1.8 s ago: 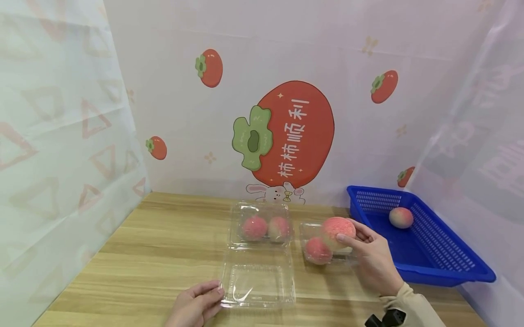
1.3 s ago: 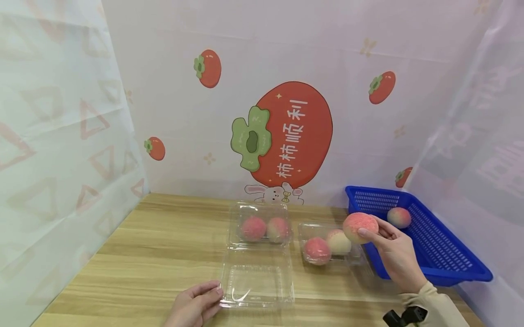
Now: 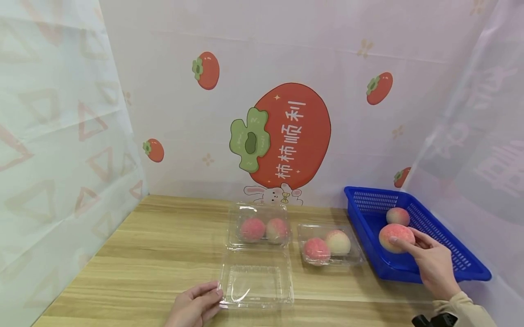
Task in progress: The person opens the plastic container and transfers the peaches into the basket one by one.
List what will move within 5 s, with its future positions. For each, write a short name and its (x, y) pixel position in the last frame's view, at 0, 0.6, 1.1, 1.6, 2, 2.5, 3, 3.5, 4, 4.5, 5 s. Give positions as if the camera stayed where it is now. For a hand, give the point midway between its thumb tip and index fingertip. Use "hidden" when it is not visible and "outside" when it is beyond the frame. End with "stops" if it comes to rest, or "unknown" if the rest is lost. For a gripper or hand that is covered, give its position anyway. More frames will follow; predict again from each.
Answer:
pink and yellow peach: (395, 238) (395, 240) (396, 248) (426, 261) stops
clear plastic clamshell container: (257, 272) (257, 272) (257, 272) (258, 273) (260, 274) (262, 275) (263, 275) (263, 275) (263, 273) (258, 268) (237, 252)
left hand: (222, 291) (223, 291) (222, 292) (222, 292) (224, 293) (225, 293) (227, 291) (226, 292) (226, 292) (221, 287) (197, 270)
right hand: (405, 232) (405, 235) (399, 242) (404, 237) (349, 260) (313, 272) (298, 278) (295, 283) (294, 284) (291, 276) (268, 254)

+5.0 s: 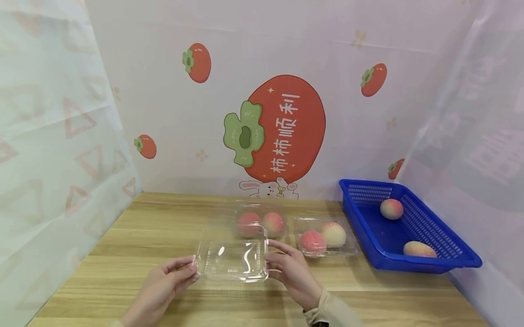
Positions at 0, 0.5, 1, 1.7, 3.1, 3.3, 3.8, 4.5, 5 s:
clear plastic clamshell container: (233, 248) (201, 238) (191, 237) (185, 231) stops
clear plastic clamshell container: (260, 222) (260, 222) (260, 222) (260, 222) (260, 222) (260, 222) (260, 222) (260, 228) (257, 246)
pale yellow peach with pink blush: (273, 224) (273, 224) (273, 224) (273, 224) (273, 224) (273, 224) (273, 224) (273, 231) (272, 249)
pink peach: (249, 223) (249, 223) (249, 223) (249, 223) (249, 223) (249, 223) (249, 223) (248, 230) (245, 249)
left hand: (193, 267) (163, 258) (146, 253) (130, 239) (241, 247) (240, 240) (246, 234) (240, 240) (235, 264)
right hand: (265, 249) (229, 242) (210, 248) (217, 259) (281, 239) (280, 235) (278, 234) (278, 241) (284, 266)

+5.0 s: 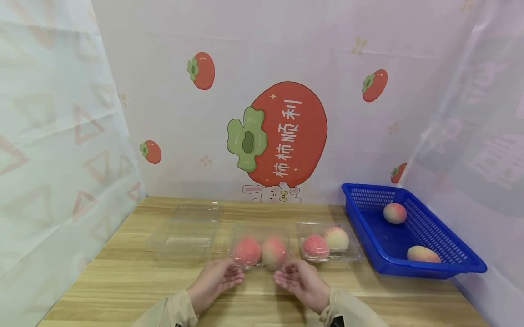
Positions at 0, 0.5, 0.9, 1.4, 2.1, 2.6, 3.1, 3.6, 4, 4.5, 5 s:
clear plastic clamshell container: (260, 249) (260, 266) stops
pale yellow peach with pink blush: (274, 252) (275, 270) stops
pink peach: (247, 252) (246, 268) (245, 272) stops
left hand: (238, 267) (231, 289) (227, 293) (219, 271) (225, 278) stops
right hand: (286, 269) (290, 292) (290, 299) (301, 272) (265, 284) (261, 285) stops

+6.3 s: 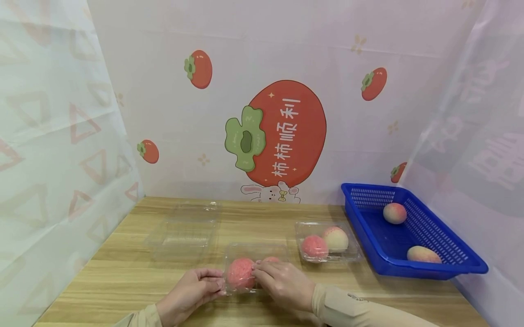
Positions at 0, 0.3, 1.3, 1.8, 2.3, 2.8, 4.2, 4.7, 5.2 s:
clear plastic clamshell container: (257, 269) (257, 270) (257, 265) (256, 257) (257, 256) (257, 255) (252, 259) stops
right hand: (255, 277) (256, 273) (253, 251) (257, 219) (259, 209) (256, 203) (274, 267) stops

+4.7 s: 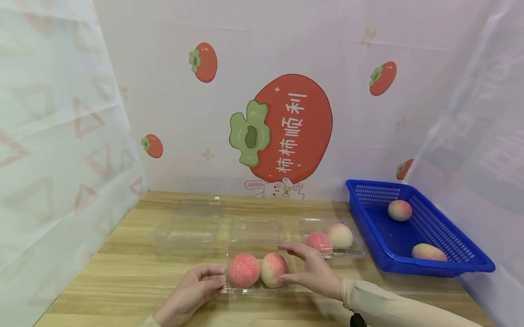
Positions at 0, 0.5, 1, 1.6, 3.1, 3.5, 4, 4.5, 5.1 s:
pale yellow peach with pink blush: (273, 270) (274, 270) (274, 270) (273, 270) (274, 267) (274, 266) (275, 262) (277, 259) (287, 249)
right hand: (278, 265) (276, 266) (271, 269) (268, 272) (271, 267) (272, 266) (275, 260) (278, 256) (289, 246)

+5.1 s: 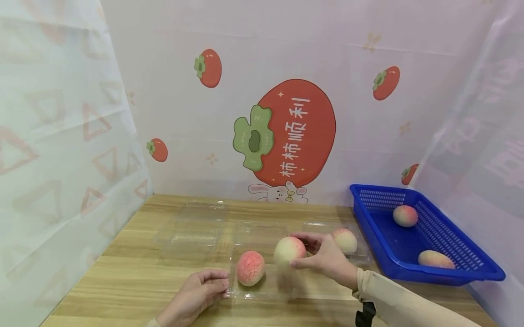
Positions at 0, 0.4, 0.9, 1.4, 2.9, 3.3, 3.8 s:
pale yellow peach with pink blush: (290, 253) (309, 244) (341, 226) (384, 218) (396, 245) (396, 247) (410, 243)
right hand: (292, 251) (311, 240) (348, 222) (393, 214) (399, 239) (398, 240) (407, 220)

